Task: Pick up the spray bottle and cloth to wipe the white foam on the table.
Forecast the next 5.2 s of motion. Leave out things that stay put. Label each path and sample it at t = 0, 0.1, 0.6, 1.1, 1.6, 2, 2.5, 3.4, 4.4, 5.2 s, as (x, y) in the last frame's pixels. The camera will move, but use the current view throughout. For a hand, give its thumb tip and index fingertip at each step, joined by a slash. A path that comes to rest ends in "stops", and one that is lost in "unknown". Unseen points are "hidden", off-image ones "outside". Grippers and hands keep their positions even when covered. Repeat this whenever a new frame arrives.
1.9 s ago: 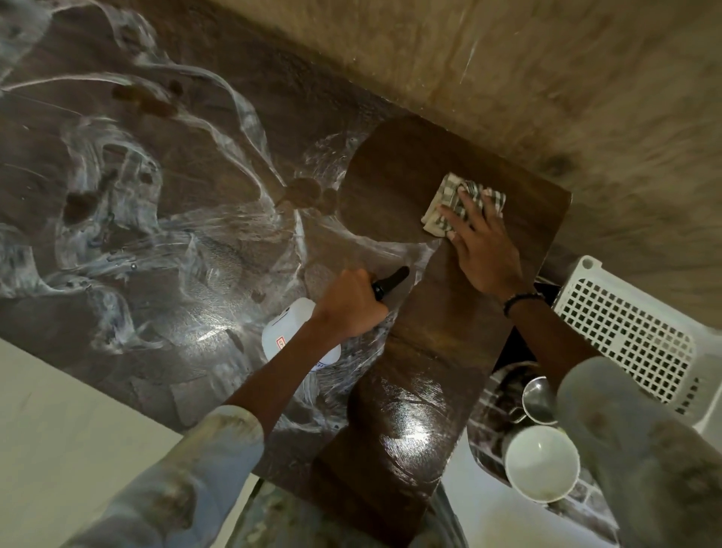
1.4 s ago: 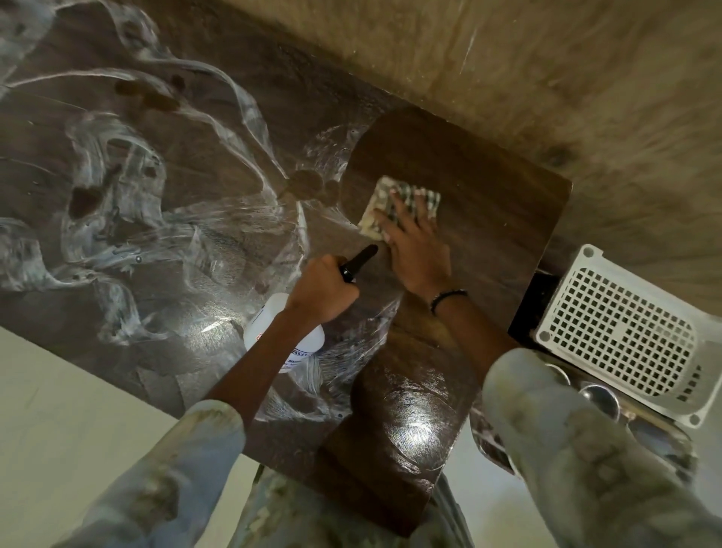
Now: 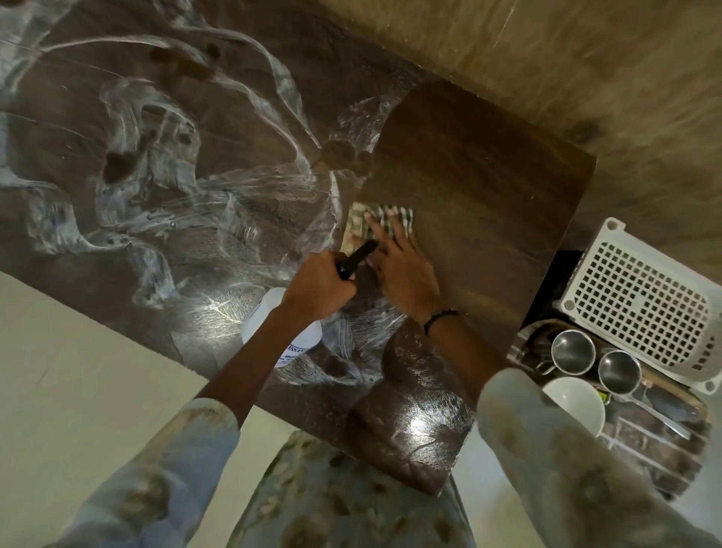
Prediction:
white spray bottle with black nozzle: (293, 313) (291, 318) (284, 368) (271, 379) (264, 398) (261, 416) (253, 460) (228, 514) (177, 467) (129, 448)
folded checkered cloth: (378, 230) (398, 256) (436, 253) (363, 304) (348, 303) (399, 292) (401, 359) (340, 421) (334, 371) (317, 338)
left hand: (346, 278)/(348, 279) (345, 289)/(345, 292) (346, 346)/(343, 346) (323, 343)/(319, 350) (316, 361)/(315, 362) (313, 375)/(310, 377) (310, 424)/(311, 425) (276, 467)/(283, 463) (238, 425)/(232, 431) (196, 405)/(193, 410)
right hand: (381, 263)/(356, 236) (405, 283)/(380, 255) (429, 277)/(415, 250) (378, 334)/(344, 310) (351, 333)/(324, 302) (401, 320)/(380, 288) (403, 387)/(380, 358) (360, 452)/(321, 428) (332, 406)/(313, 372) (318, 367)/(298, 335)

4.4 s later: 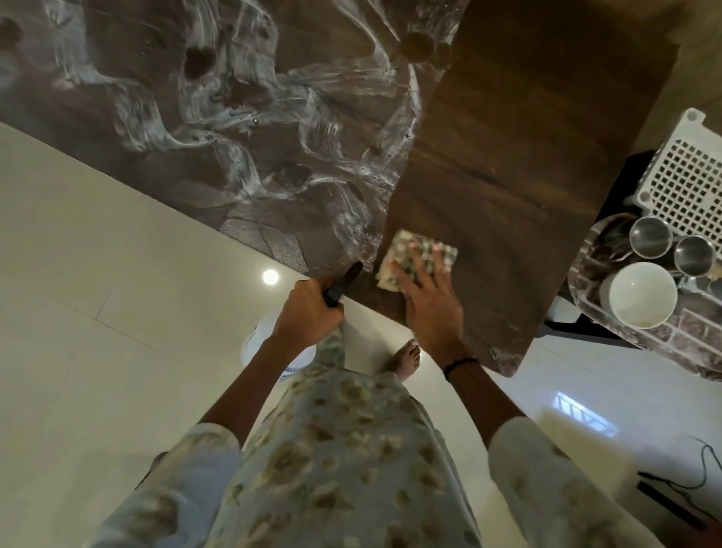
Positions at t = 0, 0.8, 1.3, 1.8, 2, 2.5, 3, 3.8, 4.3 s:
white spray bottle with black nozzle: (287, 334) (242, 318) (220, 303) (203, 291) (203, 290) (221, 269) (264, 235) (255, 222) (254, 218)
folded checkered cloth: (416, 262) (400, 230) (371, 260) (339, 253) (335, 216) (367, 234) (408, 207) (373, 138) (377, 146)
left hand: (337, 302)/(333, 306) (296, 285)/(293, 290) (273, 266)/(276, 271) (250, 258)/(254, 260) (247, 257)/(250, 257) (276, 234)/(284, 236) (323, 208)/(321, 210) (302, 185)/(306, 186) (299, 177)/(300, 184)
right hand: (413, 295)/(396, 262) (400, 258)/(381, 228) (372, 287)/(353, 265) (343, 273)/(323, 261) (333, 236)/(321, 222) (375, 262)/(349, 235) (406, 235)/(390, 206) (376, 168)/(354, 138) (379, 171)/(359, 147)

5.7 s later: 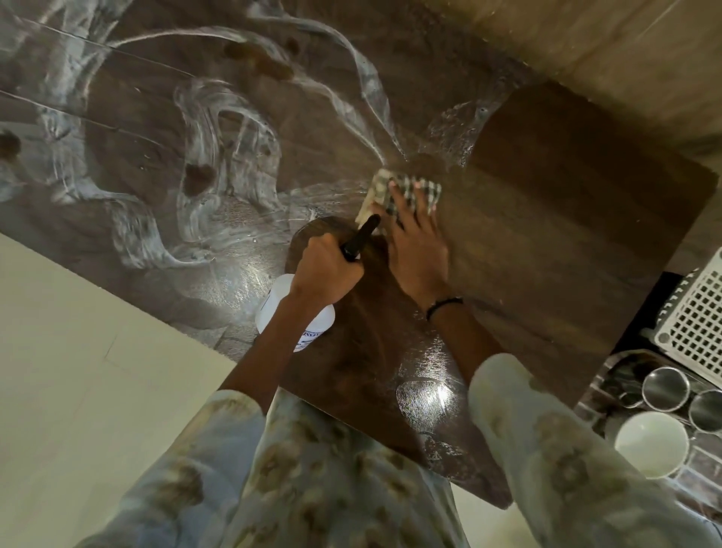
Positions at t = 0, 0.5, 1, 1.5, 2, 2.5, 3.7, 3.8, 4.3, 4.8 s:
white spray bottle with black nozzle: (305, 298) (293, 281) (290, 250) (345, 211) (341, 193) (336, 171) (281, 125) (277, 119) (250, 117) (236, 127)
folded checkered cloth: (399, 201) (409, 174) (412, 172) (456, 193) (487, 113) (508, 94) (445, 43) (434, 28) (397, 58) (332, 62)
left hand: (355, 255)/(349, 259) (345, 239)/(346, 242) (339, 212)/(341, 215) (410, 184)/(404, 186) (403, 159)/(398, 157) (393, 131)/(393, 134) (329, 85)/(333, 82) (328, 75)/(330, 74) (299, 67)/(304, 65) (286, 79)/(288, 82)
right hand: (395, 238)/(379, 205) (402, 207)/(387, 172) (405, 199)/(392, 173) (447, 224)/(435, 189) (471, 135)/(467, 113) (491, 115)/(488, 93) (436, 68)/(425, 48) (426, 53)/(416, 31) (392, 82)/(378, 68) (335, 88)/(318, 72)

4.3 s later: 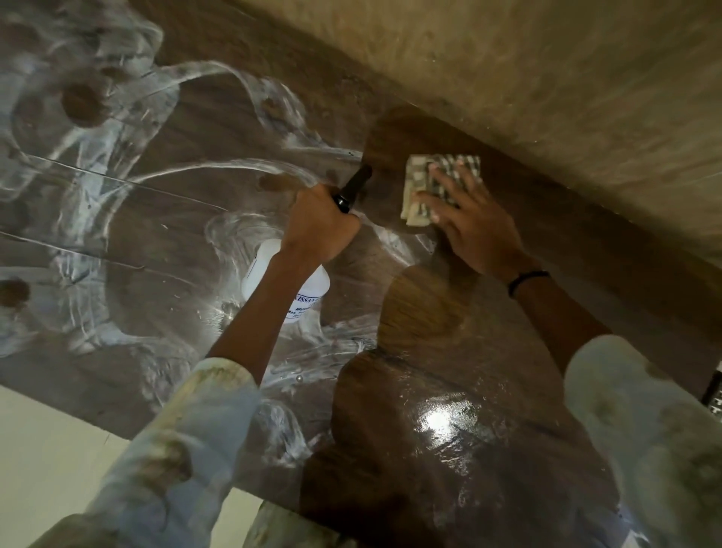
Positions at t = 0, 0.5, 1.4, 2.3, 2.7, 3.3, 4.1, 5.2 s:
white spray bottle with black nozzle: (297, 266) (283, 279) (299, 353) (262, 386) (245, 419) (223, 529) outside outside
folded checkered cloth: (441, 189) (373, 192) (455, 225) (401, 240) (364, 308) (352, 333) (274, 407) (277, 448)
left hand: (349, 214)/(351, 208) (334, 226)/(336, 227) (357, 319)/(356, 316) (312, 334)/(315, 338) (295, 370)/(295, 373) (271, 480)/(275, 489) (243, 491)/(244, 509) outside/(234, 546)
right hand: (438, 213)/(420, 194) (378, 218)/(357, 200) (445, 250)/(432, 223) (396, 267)/(378, 240) (373, 332)/(343, 313) (362, 354)/(331, 334) (301, 433)/(259, 415) (280, 477)/(255, 455)

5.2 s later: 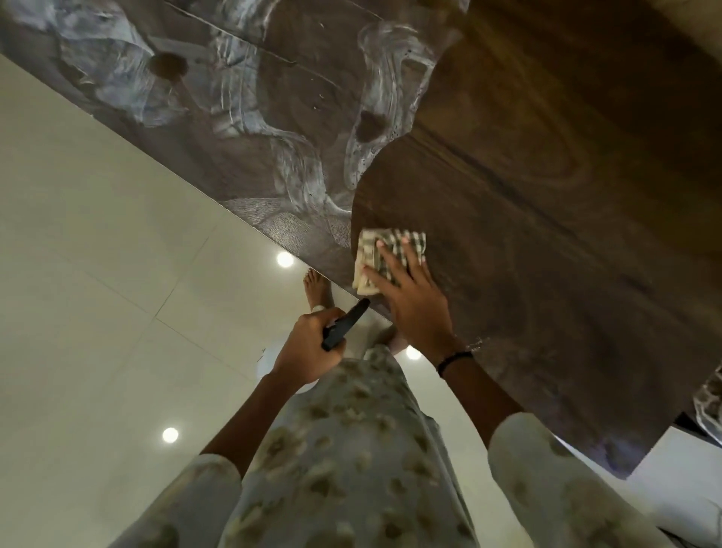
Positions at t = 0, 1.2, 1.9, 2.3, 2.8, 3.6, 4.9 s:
white spray bottle with black nozzle: (293, 364) (248, 296) (226, 269) (228, 243) (263, 210) (261, 178) (288, 125)
folded checkered cloth: (390, 261) (370, 221) (329, 187) (332, 221) (382, 195) (395, 152) (418, 107)
left hand: (342, 337)/(348, 332) (286, 257)/(293, 251) (263, 233)/(272, 226) (273, 209)/(279, 211) (319, 179)/(321, 185) (307, 146)/(314, 147) (348, 85)/(339, 97)
right hand: (389, 289)/(369, 265) (385, 248)/(352, 226) (339, 218)/(309, 192) (338, 247)/(317, 231) (382, 227)/(361, 194) (402, 183)/(377, 153) (423, 145)/(400, 105)

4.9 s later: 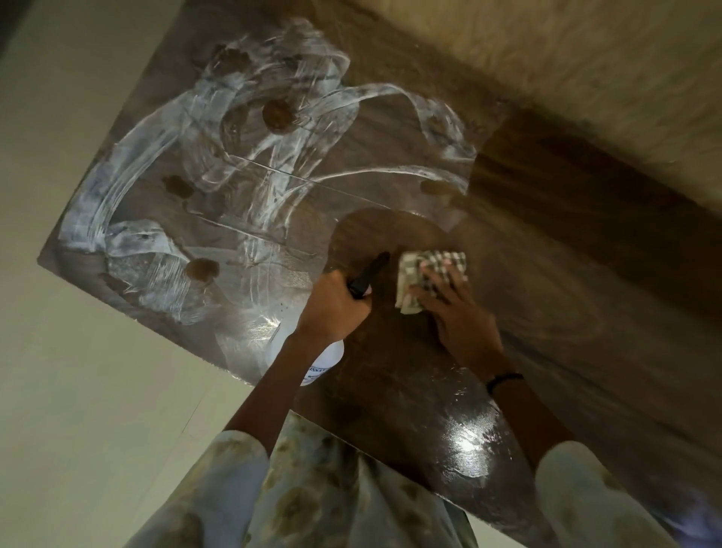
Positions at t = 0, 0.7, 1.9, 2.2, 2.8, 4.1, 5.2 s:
white spray bottle with black nozzle: (315, 333) (342, 289) (341, 223) (343, 205) (364, 169) (284, 142) (232, 121)
folded checkered cloth: (431, 280) (474, 193) (471, 183) (410, 146) (499, 141) (419, 123) (315, 28)
left hand: (367, 290)/(359, 297) (384, 245)/(380, 246) (389, 181)/(384, 188) (393, 168)/(393, 172) (421, 133)/(421, 130) (334, 100)/(336, 108) (271, 77)/(275, 73)
right hand: (439, 312)/(414, 282) (468, 214)/(454, 195) (470, 212)/(451, 185) (407, 181)/(395, 156) (491, 162)/(480, 140) (416, 144)/(400, 131) (318, 61)/(297, 36)

